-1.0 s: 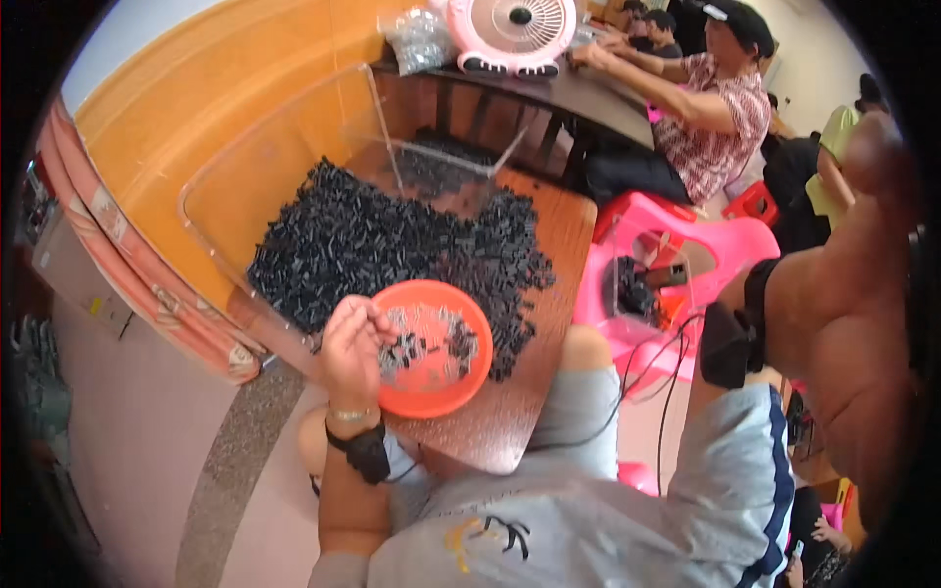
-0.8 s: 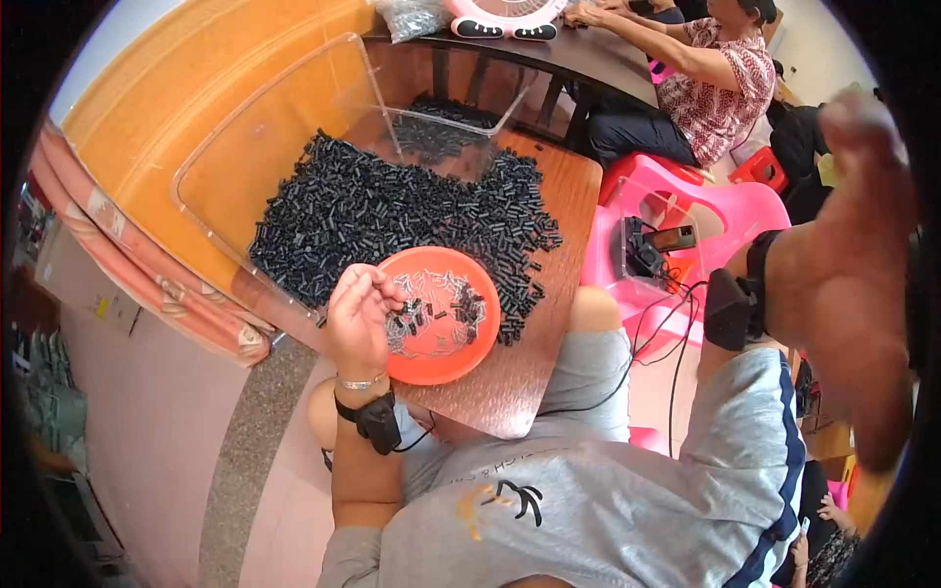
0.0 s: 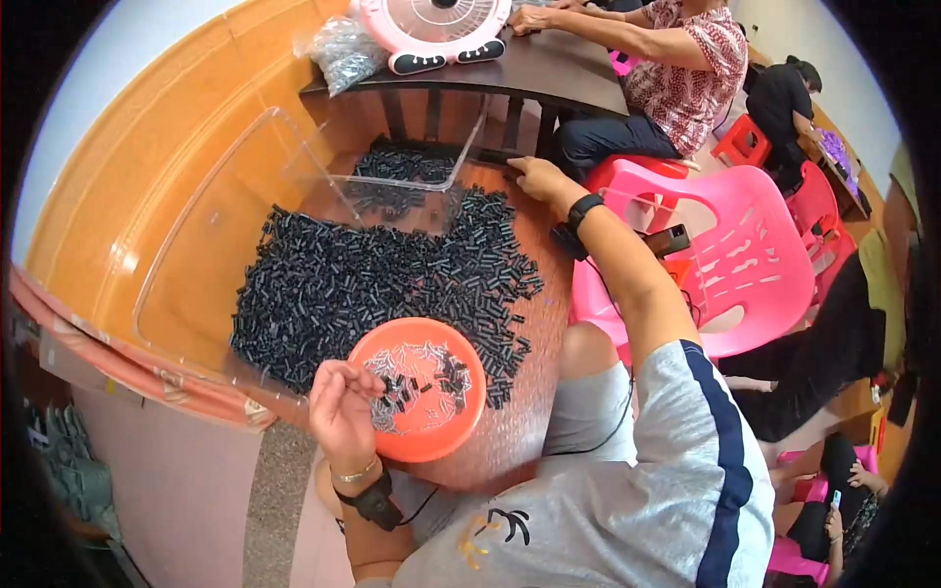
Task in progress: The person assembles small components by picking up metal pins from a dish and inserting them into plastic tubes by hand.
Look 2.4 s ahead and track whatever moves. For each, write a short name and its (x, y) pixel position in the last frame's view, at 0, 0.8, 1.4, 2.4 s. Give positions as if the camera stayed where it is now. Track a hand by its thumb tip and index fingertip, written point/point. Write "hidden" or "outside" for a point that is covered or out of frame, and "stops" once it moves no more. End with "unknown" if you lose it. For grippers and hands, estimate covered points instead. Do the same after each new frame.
small black plastic tube: (509, 173) (472, 196) hidden hidden
left hand: (334, 374)/(350, 373) (341, 368)/(358, 370) (337, 369)/(356, 371) (313, 363)/(330, 363)
right hand: (519, 179)/(509, 160) (506, 217)/(475, 208) (497, 201)/(471, 195) (443, 286)/(435, 275)

